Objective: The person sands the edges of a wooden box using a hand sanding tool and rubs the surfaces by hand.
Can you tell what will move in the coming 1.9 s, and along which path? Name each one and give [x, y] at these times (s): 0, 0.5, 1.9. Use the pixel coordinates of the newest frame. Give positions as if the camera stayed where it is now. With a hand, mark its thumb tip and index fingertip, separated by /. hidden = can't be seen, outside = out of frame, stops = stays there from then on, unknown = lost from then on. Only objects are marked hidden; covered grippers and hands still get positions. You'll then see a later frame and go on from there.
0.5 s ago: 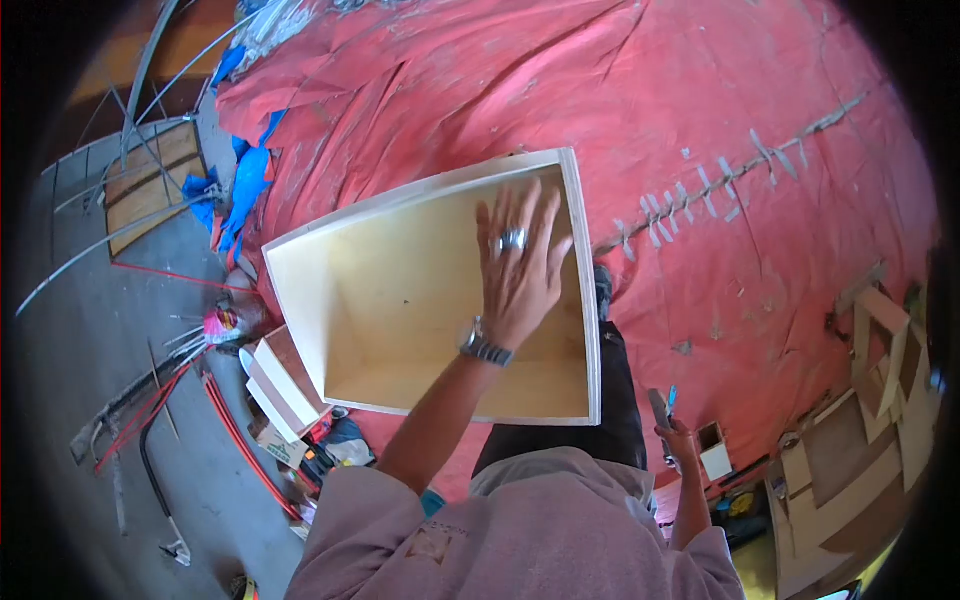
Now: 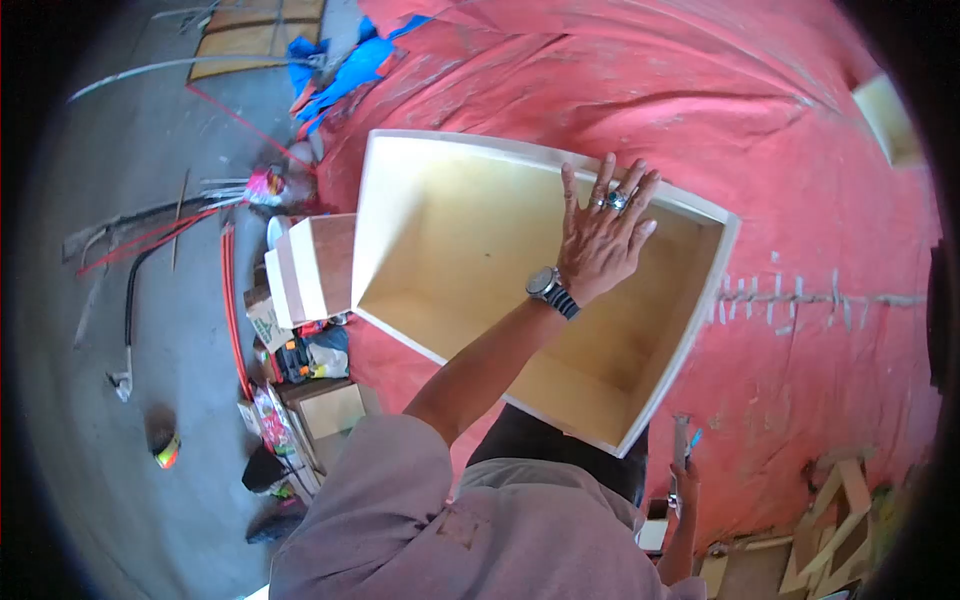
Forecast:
gray and blue hand sanding tool: [682, 442] [658, 474] hidden
left hand: [650, 226]/[656, 175] [450, 162]/[431, 129] [408, 382]/[409, 381]
right hand: [672, 464]/[677, 461] [648, 483]/[652, 482] [702, 446]/[707, 442]

